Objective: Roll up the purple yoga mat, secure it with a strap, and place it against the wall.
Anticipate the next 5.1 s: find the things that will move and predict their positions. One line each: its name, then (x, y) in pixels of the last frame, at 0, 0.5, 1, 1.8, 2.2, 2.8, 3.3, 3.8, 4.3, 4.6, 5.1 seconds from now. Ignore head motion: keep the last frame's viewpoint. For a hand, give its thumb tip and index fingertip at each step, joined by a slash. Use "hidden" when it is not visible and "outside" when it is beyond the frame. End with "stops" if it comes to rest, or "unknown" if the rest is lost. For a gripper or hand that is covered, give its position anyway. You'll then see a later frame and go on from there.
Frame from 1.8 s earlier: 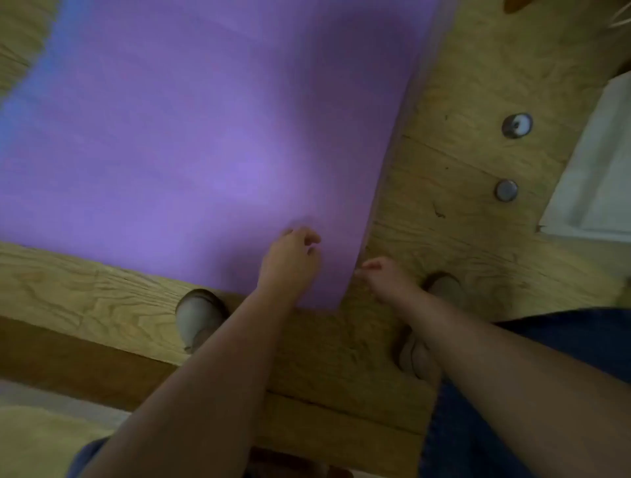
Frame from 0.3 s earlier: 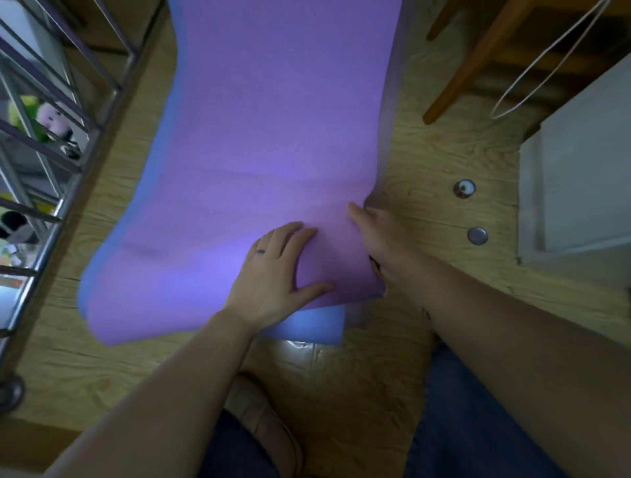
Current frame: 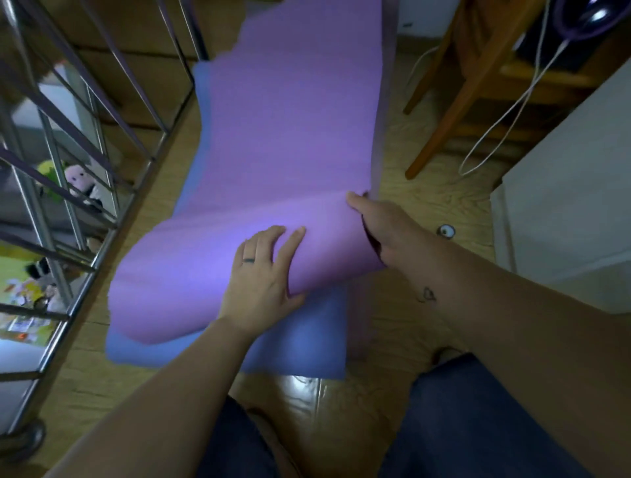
purple yoga mat: (266, 192) (269, 118) (340, 107) hidden hidden outside outside outside outside outside outside
left hand: (304, 290)/(295, 228) (271, 211)/(277, 135) unknown
right hand: (344, 195)/(338, 210) (384, 225)/(386, 185) (303, 313)/(341, 157) unknown

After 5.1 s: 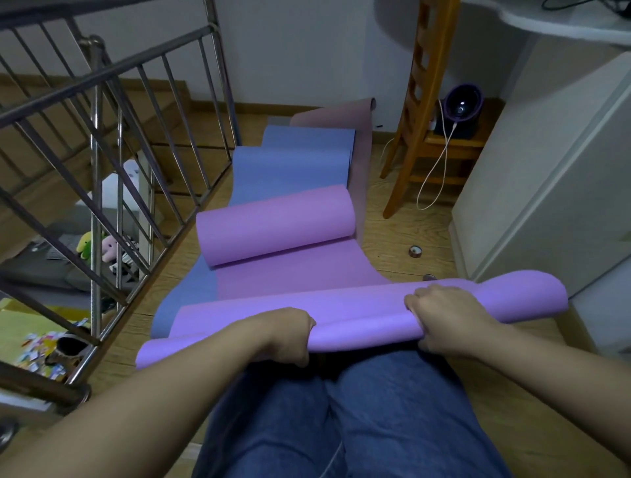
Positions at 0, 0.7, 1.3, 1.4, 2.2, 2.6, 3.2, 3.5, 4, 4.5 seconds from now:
purple yoga mat: (335, 301) (331, 308) (324, 312) (325, 314) (307, 321) (312, 322) (311, 312) (311, 307) (311, 323) (314, 316)
left hand: (303, 356)/(308, 343) (297, 352)/(304, 332) (291, 362)/(294, 336) (296, 365)/(290, 335) (285, 403)/(279, 351) (285, 400)/(285, 359) (291, 376)/(291, 335) (301, 377)/(292, 337) (285, 398)/(290, 351) (291, 386)/(287, 342)
right hand: (417, 332)/(411, 314) (413, 352)/(405, 340) (403, 358)/(389, 353) (400, 355)/(384, 340) (385, 382)/(374, 374) (374, 388)/(369, 354) (363, 375)/(361, 337) (362, 349)/(360, 320) (358, 398)/(354, 363) (371, 369)/(366, 334)

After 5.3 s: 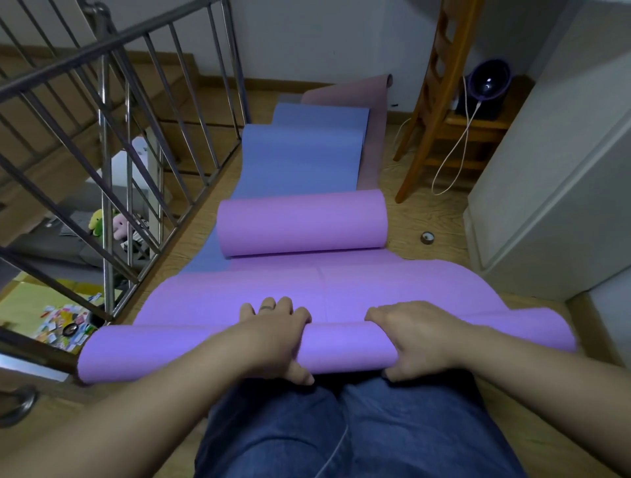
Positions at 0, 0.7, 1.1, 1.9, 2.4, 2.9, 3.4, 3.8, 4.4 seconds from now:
purple yoga mat: (325, 306) (335, 302) (331, 319) (335, 303) (337, 306) (335, 323) (340, 319) (336, 303) (330, 326)
left hand: (307, 376)/(303, 317) (314, 371)/(310, 325) (322, 398)/(322, 338) (309, 391)/(317, 324) (319, 368)/(322, 314) (319, 406)/(331, 329) (324, 385)/(324, 326) (324, 356)/(316, 302) (316, 377)/(307, 354)
right hand: (379, 367)/(372, 327) (387, 358)/(374, 314) (393, 399)/(375, 352) (363, 369)/(348, 318) (367, 362)/(361, 313) (373, 406)/(356, 376) (382, 385)/(360, 321) (366, 359)/(349, 314) (391, 392)/(374, 361)

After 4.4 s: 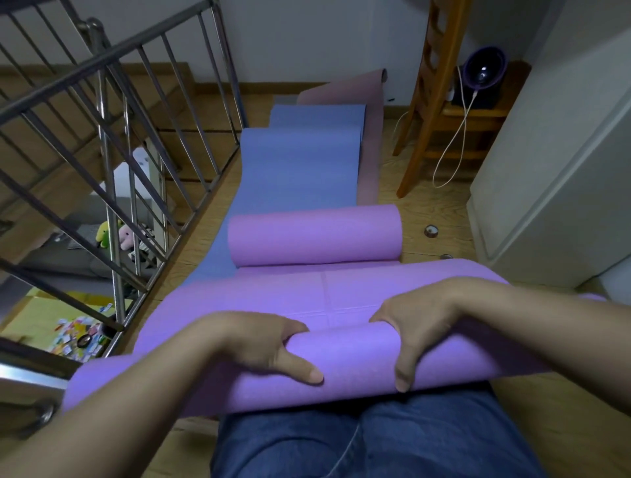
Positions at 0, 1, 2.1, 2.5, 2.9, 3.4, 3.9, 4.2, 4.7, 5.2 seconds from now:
purple yoga mat: (335, 325) (335, 303) (340, 321) (337, 315) (338, 306) (347, 322) (348, 316) (351, 310) (348, 299) (351, 323)
left hand: (324, 377)/(314, 354) (316, 369)/(326, 295) (324, 387)/(331, 312) (330, 369)/(328, 304) (333, 353)/(331, 283) (337, 378)/(338, 332) (342, 370)/(342, 293) (336, 366)/(340, 291) (342, 344)/(341, 290) (351, 376)/(347, 322)
right hand: (399, 388)/(381, 358) (363, 364)/(349, 305) (373, 382)/(352, 339) (365, 368)/(346, 301) (366, 356)/(346, 286) (390, 382)/(367, 323) (381, 377)/(358, 308) (368, 361)/(354, 294) (364, 341)/(354, 282) (376, 384)/(360, 325)

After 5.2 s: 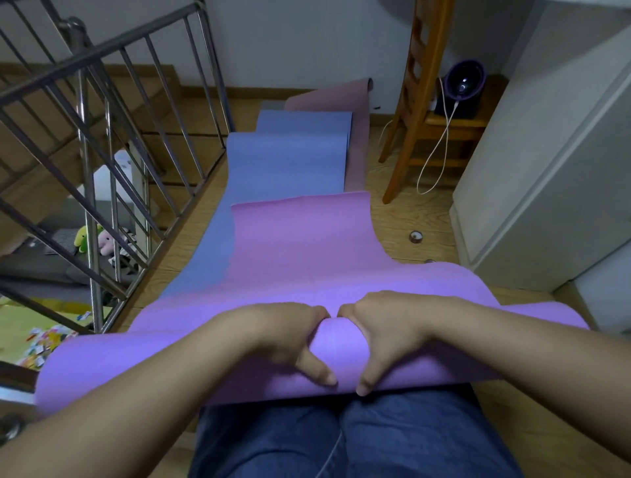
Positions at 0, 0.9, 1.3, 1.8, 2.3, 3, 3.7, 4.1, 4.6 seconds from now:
purple yoga mat: (333, 330) (332, 315) (335, 312) (336, 344) (330, 326) (328, 315) (330, 335) (328, 325) (328, 313)
left hand: (333, 384)/(330, 329) (325, 356)/(326, 282) (328, 348)/(323, 292) (339, 390)/(334, 341) (333, 379)/(325, 314) (329, 352)/(329, 286) (327, 389)/(330, 306) (332, 362)/(327, 293) (327, 348)/(323, 278)
right hand: (357, 392)/(343, 332) (356, 365)/(339, 299) (361, 360)/(349, 295) (369, 406)/(352, 342) (356, 381)/(335, 303) (360, 357)/(340, 284) (359, 379)/(334, 326) (344, 372)/(330, 294) (351, 359)/(339, 284)

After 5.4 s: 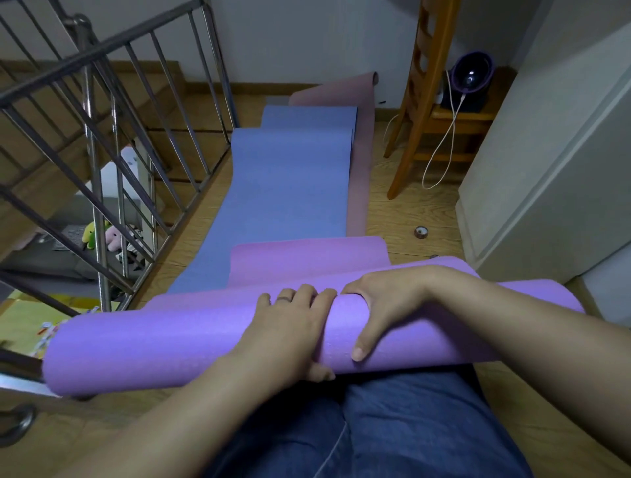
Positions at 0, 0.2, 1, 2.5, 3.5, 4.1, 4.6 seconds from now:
purple yoga mat: (335, 325) (333, 320) (335, 304) (332, 309) (339, 334) (334, 315) (335, 309)
left hand: (330, 369)/(337, 283) (328, 358)/(332, 281) (332, 333)/(331, 259) (330, 342)/(330, 271) (331, 376)/(338, 307) (330, 360)/(332, 270) (320, 344)/(331, 260)
right hand: (351, 357)/(335, 310) (348, 369)/(332, 282) (367, 348)/(350, 271) (363, 358)/(342, 270) (379, 376)/(348, 295) (363, 364)/(338, 277) (353, 351)/(337, 269)

